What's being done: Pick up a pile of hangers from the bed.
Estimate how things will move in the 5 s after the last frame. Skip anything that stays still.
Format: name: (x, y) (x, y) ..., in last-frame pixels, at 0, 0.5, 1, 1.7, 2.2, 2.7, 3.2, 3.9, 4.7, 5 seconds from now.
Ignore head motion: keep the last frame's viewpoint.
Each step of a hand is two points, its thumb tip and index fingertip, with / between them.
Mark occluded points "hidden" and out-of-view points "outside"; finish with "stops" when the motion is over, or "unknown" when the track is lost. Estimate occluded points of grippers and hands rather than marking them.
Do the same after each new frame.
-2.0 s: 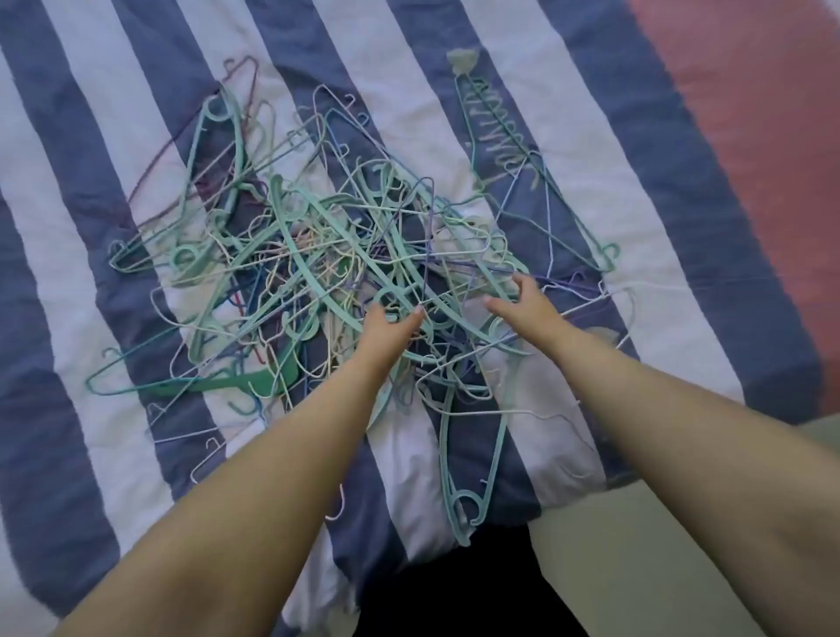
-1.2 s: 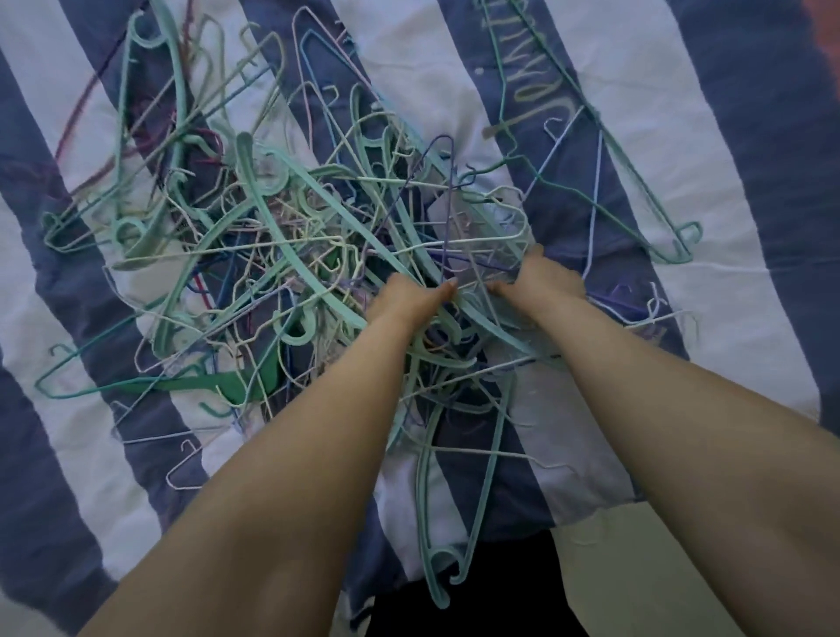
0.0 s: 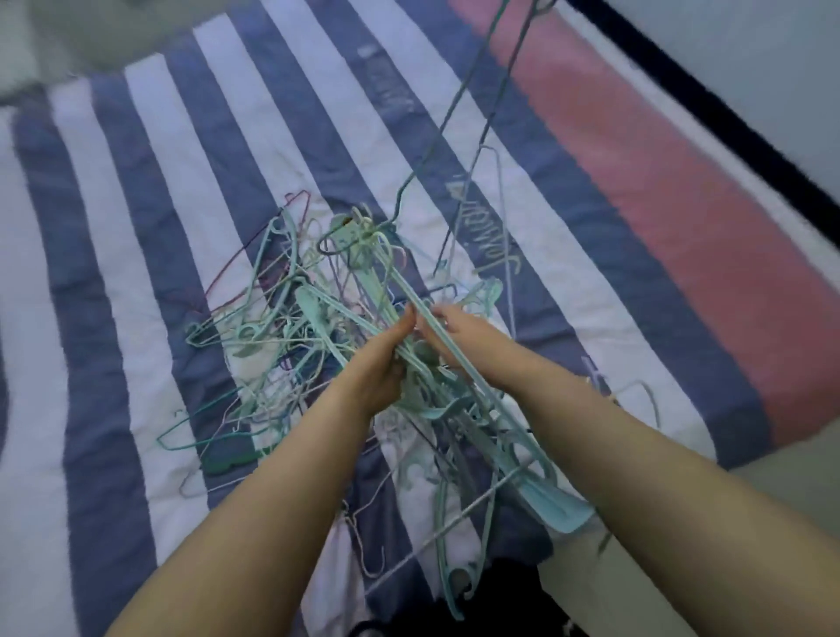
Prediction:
bunch of assorted hangers: (427, 361) (355, 371) (357, 371) (338, 279) (330, 311) (315, 348) (34, 376) (160, 479) outside (87, 465)
green wire hanger: (466, 118) (415, 142) (425, 207) (366, 139) (350, 153) (332, 183) hidden hidden hidden hidden
left hand: (416, 311)/(443, 328) (347, 309)/(367, 331) (361, 306)/(377, 316) (297, 229)/(317, 244) (289, 254)/(318, 273) (293, 285)/(300, 321) outside (187, 375)/(187, 401) (19, 415)/(29, 430) (135, 410)/(125, 415)
right hand: (414, 321)/(419, 321) (327, 363)/(319, 323) (334, 301)/(336, 282) (549, 287)/(497, 314) (536, 313)/(525, 391) (573, 344)/(552, 305) (623, 307)/(637, 192) (270, 379)/(250, 400) (211, 336)/(237, 370) (214, 385)/(274, 412)

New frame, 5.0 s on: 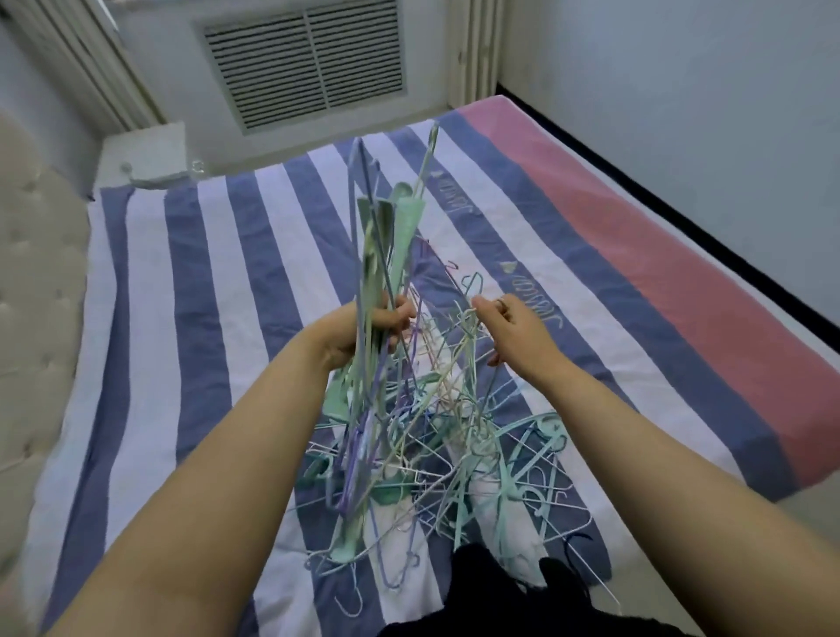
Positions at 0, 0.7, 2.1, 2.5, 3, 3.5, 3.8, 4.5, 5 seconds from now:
bunch of assorted hangers: (375, 348) (404, 325) (343, 345) (261, 331) (160, 375) (132, 398) (202, 384) (295, 332) (371, 339)
left hand: (412, 317)/(407, 318) (422, 288)/(417, 292) (394, 298)/(391, 306) (326, 313)/(328, 317) (265, 348)/(275, 352) (230, 336)/(223, 347) (207, 291)/(224, 301) (253, 251)/(268, 248) (330, 273)/(350, 263)
right hand: (472, 296)/(493, 320) (509, 314)/(551, 332) (473, 245)/(469, 257) (432, 354)/(461, 310) (404, 336)/(444, 341) (416, 297)/(444, 290) (423, 161)/(457, 123) (422, 251)/(413, 221) (427, 328)/(405, 261)

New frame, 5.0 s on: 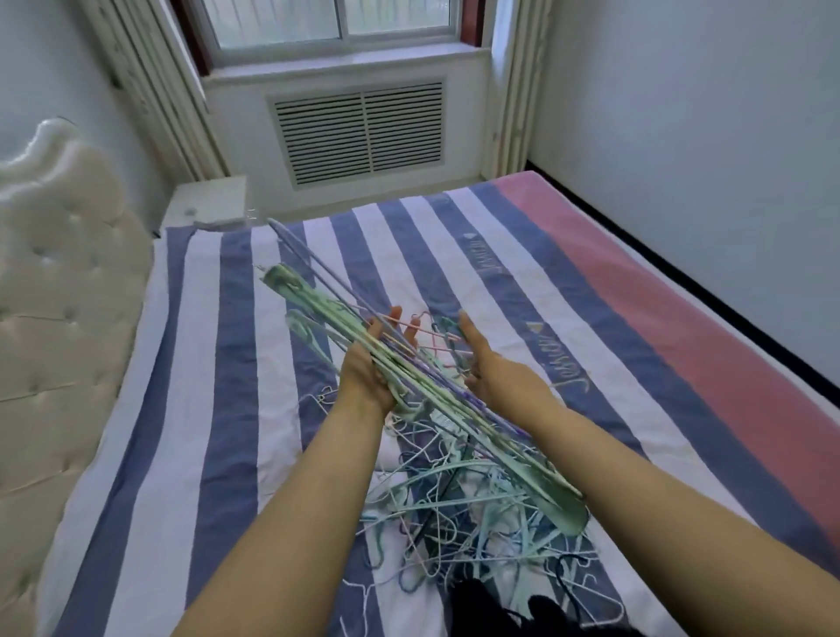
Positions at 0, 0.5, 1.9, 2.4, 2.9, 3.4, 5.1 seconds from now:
bunch of assorted hangers: (420, 381) (437, 380) (427, 386) (454, 378) outside outside outside
small white wire hanger: hidden hidden hidden (807, 403) outside outside outside
green wire hanger: hidden hidden (552, 504) (735, 353) outside outside outside
left hand: (388, 318)/(407, 311) (419, 305)/(439, 306) (432, 315)/(452, 323) (475, 294)/(477, 309) (725, 515)/(772, 575) outside unknown
right hand: (470, 376)/(461, 313) (509, 424)/(477, 360) (572, 456)/(581, 483) outside outside outside outside

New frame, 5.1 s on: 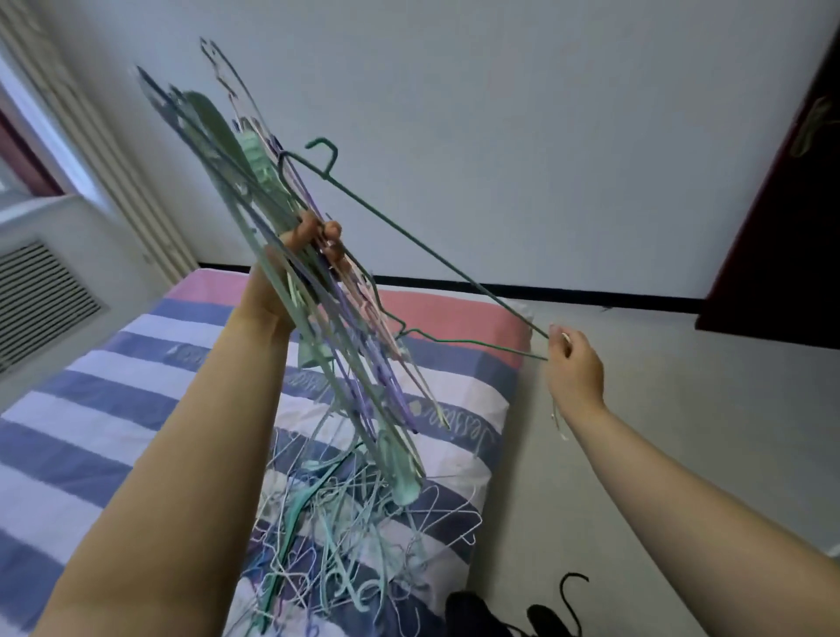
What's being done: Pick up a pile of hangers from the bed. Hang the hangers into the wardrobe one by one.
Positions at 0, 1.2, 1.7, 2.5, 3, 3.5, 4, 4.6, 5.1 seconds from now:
bunch of assorted hangers: (308, 282) (576, 229) (808, 279) (398, 359) (271, 332) (496, 360) outside outside outside
small white wire hanger: (558, 407) (833, 383) outside (617, 453) (531, 386) (759, 456) outside outside hidden
green wire hanger: (407, 276) (722, 232) outside (482, 357) (385, 311) (587, 347) hidden hidden hidden
left hand: (327, 220)/(321, 231) (639, 140)/(601, 162) outside (405, 293)/(410, 305) (277, 261)/(277, 276) (513, 295)/(517, 303) outside outside outside
right hand: (556, 328)/(550, 331) outside outside (697, 405)/(675, 390) (630, 369)/(623, 345) outside outside unknown

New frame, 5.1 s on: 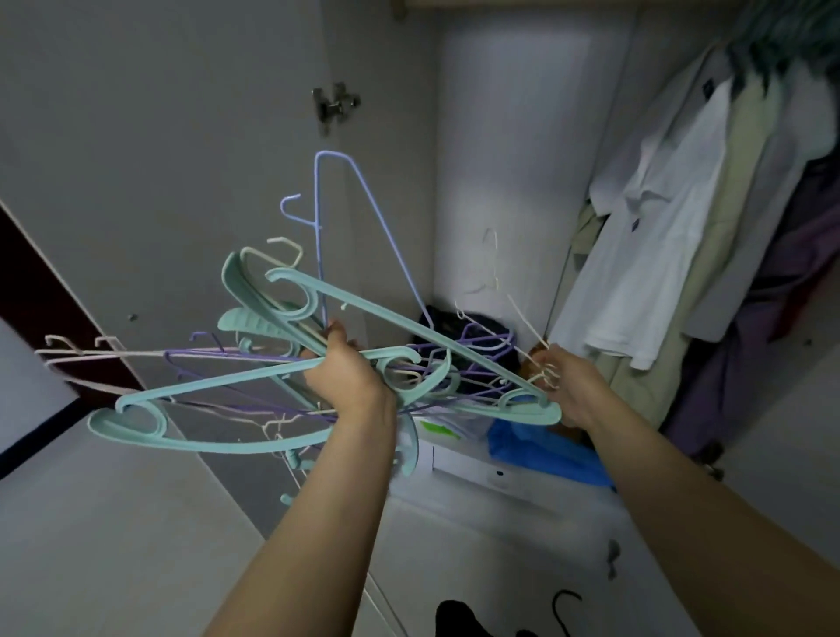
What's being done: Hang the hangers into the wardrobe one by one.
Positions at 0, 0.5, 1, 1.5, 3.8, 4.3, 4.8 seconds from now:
bunch of assorted hangers: (335, 361) (391, 280) (428, 233) (413, 218) (447, 330) (432, 369) (434, 386)
small white wire hanger: (505, 322) (662, 71) (758, 62) (744, 85) stops
left hand: (337, 327)/(337, 332) (399, 242)/(399, 250) (438, 196)/(441, 207) (424, 183)/(409, 197) (388, 312)/(416, 307) (392, 339)/(408, 337) (406, 354)/(410, 356)
right hand: (543, 352)/(535, 364) (641, 151)/(640, 155) (694, 128)/(687, 134) (675, 169)/(659, 196) (548, 341)/(540, 345) (474, 307)/(449, 333) (454, 312)/(454, 340)

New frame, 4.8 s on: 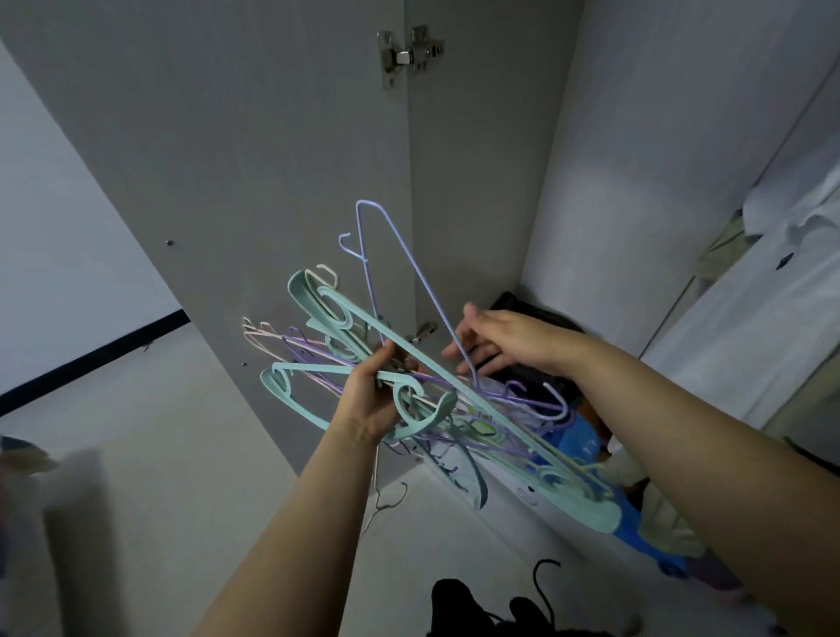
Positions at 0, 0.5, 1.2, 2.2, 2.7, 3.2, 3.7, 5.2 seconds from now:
bunch of assorted hangers: (420, 387) (458, 430) (473, 437) (486, 404) (472, 403) (473, 339) (500, 290) (487, 375)
green wire hanger: hidden hidden (578, 405) (538, 383) (534, 351) (583, 301) (833, 23) outside
left hand: (400, 344)/(407, 348) (456, 367)/(464, 365) (467, 371)/(461, 377) (478, 338)/(468, 342) (457, 322)/(466, 322) (443, 286)/(440, 300) (489, 239)/(489, 243) (489, 323)/(489, 325)
right hand: (458, 315)/(450, 347) (451, 396)/(464, 409) (551, 300)/(576, 331) (591, 350)/(585, 373) (605, 391)/(619, 424) (606, 339)/(601, 348) outside (500, 384)/(501, 386)

